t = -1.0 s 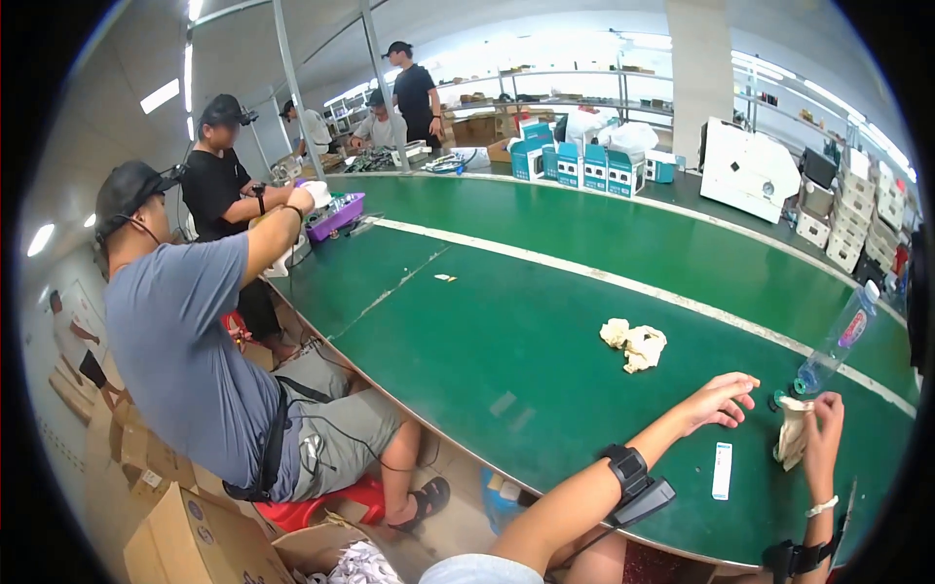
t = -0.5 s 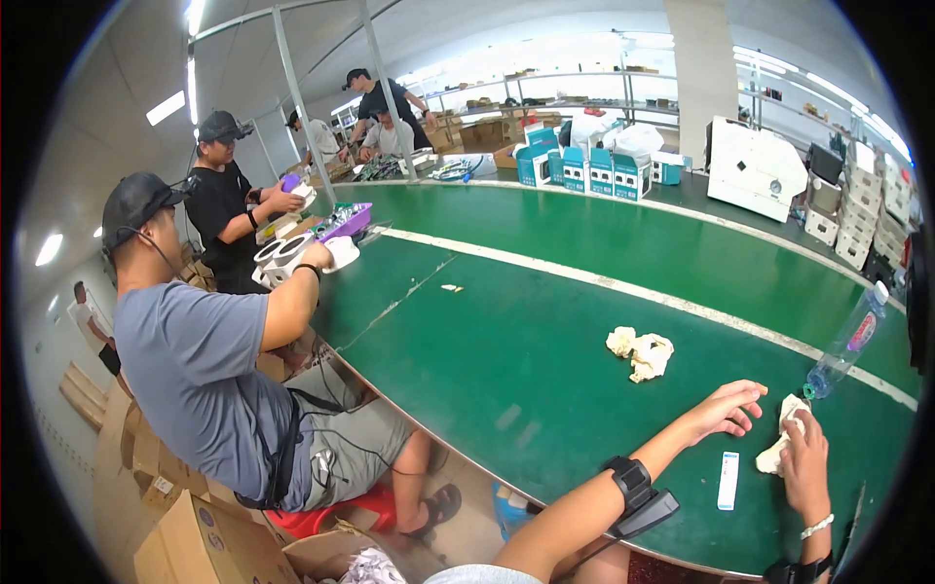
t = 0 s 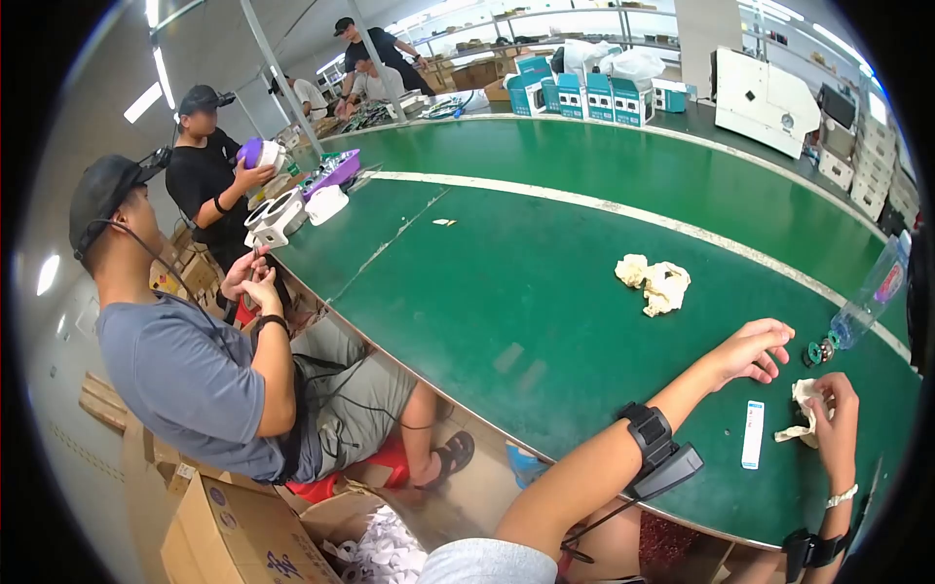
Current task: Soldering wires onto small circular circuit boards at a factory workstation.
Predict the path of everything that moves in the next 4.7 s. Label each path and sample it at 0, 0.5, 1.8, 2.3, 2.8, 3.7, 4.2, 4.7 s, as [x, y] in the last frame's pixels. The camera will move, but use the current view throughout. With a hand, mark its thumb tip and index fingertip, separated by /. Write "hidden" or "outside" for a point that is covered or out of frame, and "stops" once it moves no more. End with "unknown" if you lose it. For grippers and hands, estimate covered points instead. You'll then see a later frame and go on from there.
crumpled cream masking tape strip: [805, 409] [798, 400] hidden hidden [871, 340] [817, 319] hidden hidden
left hand: [785, 332]/[790, 336] [786, 333]/[790, 339] [769, 343]/[776, 337] [762, 323]/[772, 320] [752, 317]/[756, 300] [774, 322]/[771, 306] [774, 320]/[772, 308] [724, 283]/[729, 265]
right hand: [816, 405]/[820, 395] [803, 409]/[820, 373] unknown

